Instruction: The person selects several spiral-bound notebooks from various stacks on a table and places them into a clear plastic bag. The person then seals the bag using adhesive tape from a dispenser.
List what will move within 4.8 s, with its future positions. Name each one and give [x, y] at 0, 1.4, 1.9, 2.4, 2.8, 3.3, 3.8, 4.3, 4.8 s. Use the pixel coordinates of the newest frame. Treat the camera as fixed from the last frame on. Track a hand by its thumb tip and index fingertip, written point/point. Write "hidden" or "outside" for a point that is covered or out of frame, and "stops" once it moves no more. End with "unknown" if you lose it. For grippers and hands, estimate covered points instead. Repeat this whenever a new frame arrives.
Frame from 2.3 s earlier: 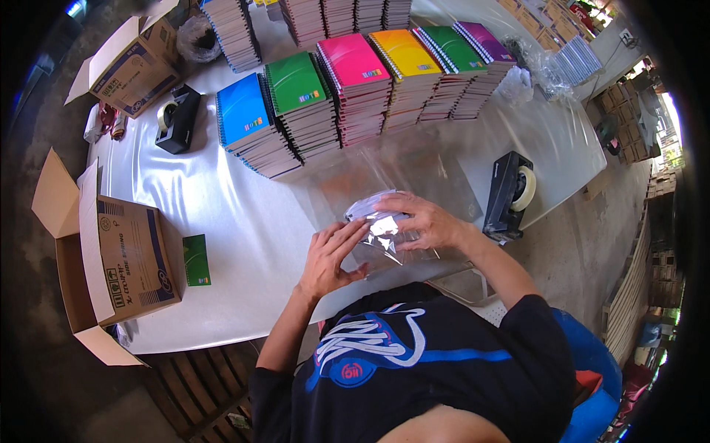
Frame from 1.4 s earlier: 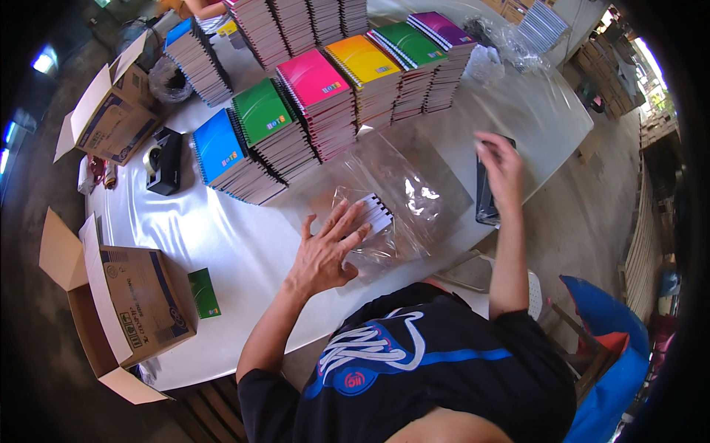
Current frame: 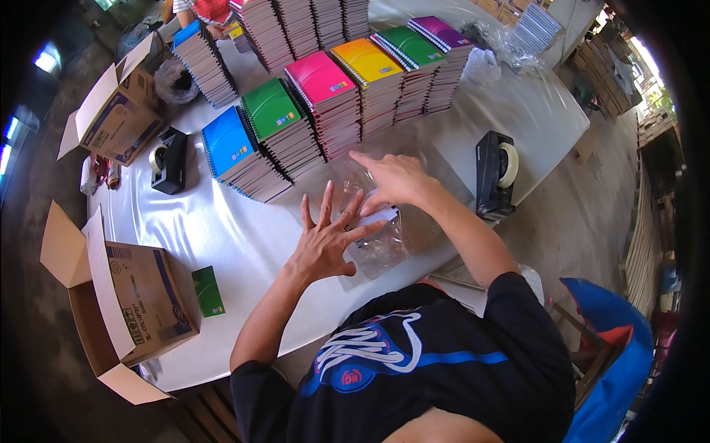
left hand: [346, 273]/[383, 225] [362, 215]/[353, 215] [358, 222]/[345, 195] [362, 240]/[368, 226] [362, 242]/[370, 227] [362, 243]/[367, 224] [368, 243]/[355, 218] [362, 249]/[369, 220] [379, 251]/[344, 195]
right hand: [372, 205]/[355, 148] [367, 209]/[363, 202] [366, 210]/[367, 204] [465, 199]/[457, 187] [509, 188]/[500, 196] [515, 244]/[514, 238] [373, 220]/[367, 239] [374, 239]/[375, 258] [387, 254]/[394, 255]

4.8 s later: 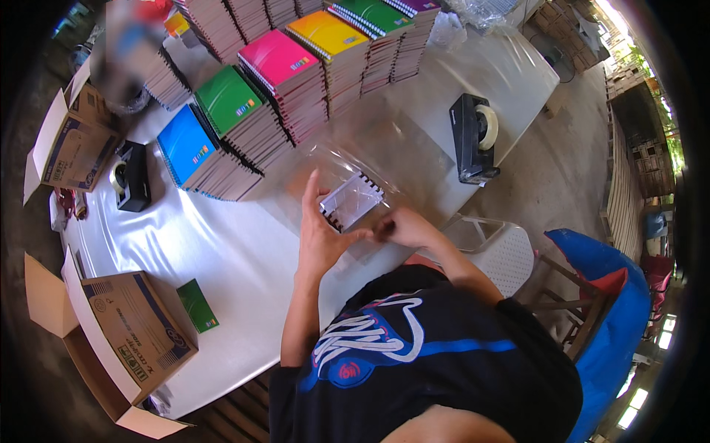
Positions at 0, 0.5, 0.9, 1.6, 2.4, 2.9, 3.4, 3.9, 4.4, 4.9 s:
plastic-wrapped notebook bundle with purple cover: [352, 203] [369, 214] [520, 120] [502, 104] [507, 100] stops
blue spiral notebooks: [185, 144] [185, 144] [185, 144] [185, 144] [185, 144] [185, 144] [185, 144] [185, 144] [179, 147] [220, 184]
left hand: [367, 232]/[322, 178] [352, 237]/[348, 229] [354, 231]/[331, 202] [358, 178]/[334, 163] [358, 200]/[344, 175] [415, 204]/[406, 172] [407, 197]/[388, 162] [212, 259]/[187, 258] [150, 220]/[197, 175] [226, 212]/[203, 180]
right hand: [375, 233]/[381, 233] [376, 217]/[371, 176] [537, 125]/[533, 109] [519, 100]/[525, 96] [448, 154]/[457, 131] [483, 178]/[492, 169] [472, 189]/[484, 173] [215, 170]/[187, 139] [202, 167]/[187, 141] [273, 110]/[240, 99]

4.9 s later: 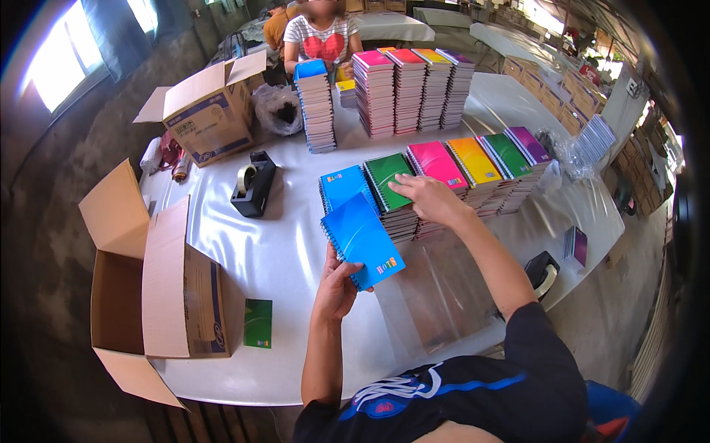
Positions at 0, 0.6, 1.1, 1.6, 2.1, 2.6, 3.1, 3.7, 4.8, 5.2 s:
blue spiral notebooks: [363, 240] [353, 237] [381, 207] [389, 210] [388, 211] [415, 196] [413, 205] [425, 228] [405, 247] [407, 244]
green spiral notebooks: [390, 181] [393, 236] [409, 241] [427, 189] [422, 192] [440, 178] [424, 201] [449, 189] [430, 213] [433, 215]
pink spiral notebooks: [437, 164] [437, 164] [434, 167] [435, 237] [428, 241] [455, 222] [461, 234] [484, 273] [473, 301] [470, 302]
yellow spiral notebooks: [473, 161] [473, 161] [473, 161] [473, 161] [471, 162] [482, 149] [468, 187] [461, 226] [450, 257] [450, 258]
red spiral notebook: hidden hidden hidden hidden hidden hidden [524, 172] [524, 172] [576, 156] [529, 133]
left hand: [358, 264]/[342, 229] [364, 248]/[360, 227] [407, 246]/[390, 224] [411, 238]/[400, 221] [405, 241]/[406, 230] [435, 214]/[424, 204] [436, 220]/[419, 213] [460, 241]/[445, 227] [444, 270]/[421, 254] [445, 270]/[422, 253]
right hand: [413, 203]/[393, 182] [424, 271]/[398, 221] [449, 184]/[429, 163] [461, 277]/[437, 235] [483, 177]/[468, 155] [496, 159]/[493, 152] [475, 209]/[471, 194] [485, 263]/[468, 246] [565, 173]/[569, 157] [516, 145]/[518, 131]

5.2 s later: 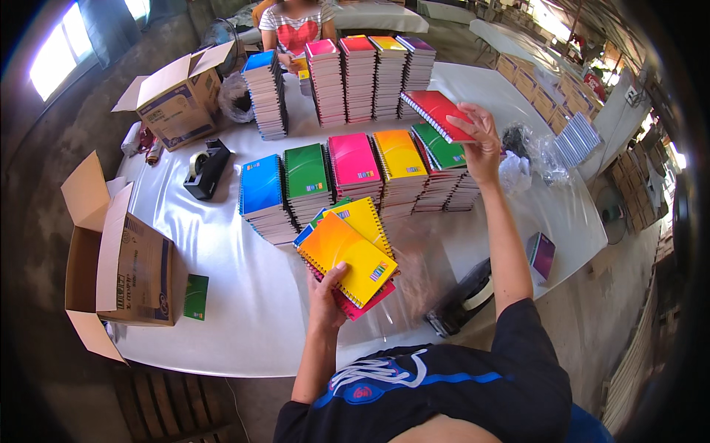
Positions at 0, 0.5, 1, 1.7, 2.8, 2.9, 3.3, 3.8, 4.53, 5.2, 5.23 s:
blue spiral notebooks: [304, 235] [314, 225] [320, 225] [313, 227] [319, 226] [324, 225] [337, 234] [338, 236] [342, 324] [360, 316] [360, 315]
green spiral notebooks: [333, 207] [346, 201] [348, 205] [339, 208] hidden hidden hidden hidden hidden hidden hidden
yellow spiral notebooks: [348, 254] [355, 248] [359, 250] [351, 249] [349, 254] [336, 228] [337, 246] [333, 247] hidden hidden hidden
red spiral notebook: [440, 116] [400, 154] stops
green spiral notebooks: [440, 150] [440, 150] [441, 145] [439, 152] [374, 223] [368, 248] [377, 262] [362, 278] hidden hidden hidden
purple spiral notebooks: [475, 135] [475, 135] [475, 135] [475, 135] [475, 135] [475, 135] [475, 135] [431, 207] [348, 291] [356, 285] [357, 283]
left hand: [343, 265]/[329, 245] [352, 261]/[333, 241] [356, 262]/[337, 242] [351, 258]/[333, 242] [347, 252]/[337, 240] [335, 251]/[345, 241] [352, 264]/[368, 253] [330, 262]/[357, 258] [315, 285]/[319, 278] [372, 323]/[335, 276] [372, 323]/[336, 278]
right hand: [451, 135]/[450, 118] [433, 174]/[402, 160] [458, 176]/[438, 138] [464, 173]/[447, 149] [414, 241]/[401, 220] [401, 267]/[389, 252] [456, 217]/[441, 158] [481, 211]/[470, 202] [359, 327]/[360, 282] [359, 322]/[369, 281] [360, 322]/[369, 281]

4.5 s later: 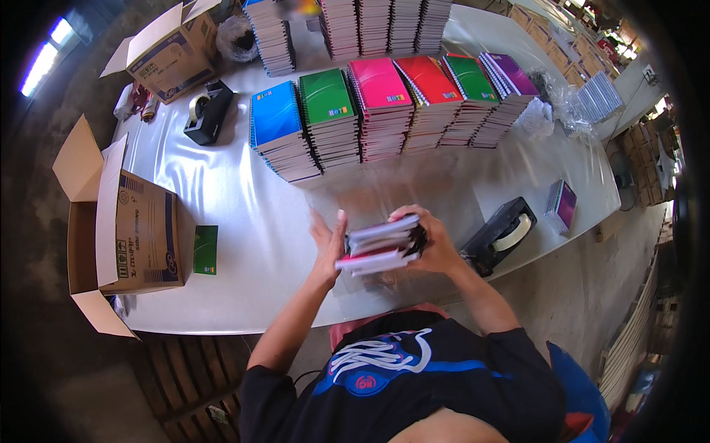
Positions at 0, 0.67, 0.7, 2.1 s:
blue spiral notebooks: [373, 266] [389, 256] [389, 255] [433, 213]
left hand: [341, 223]/[342, 216] [403, 264]/[360, 213] [403, 264]/[362, 215] [377, 250]/[346, 229]
right hand: [393, 268]/[393, 217] [388, 263]/[397, 218] [388, 263]/[397, 218] [424, 226]/[432, 203]

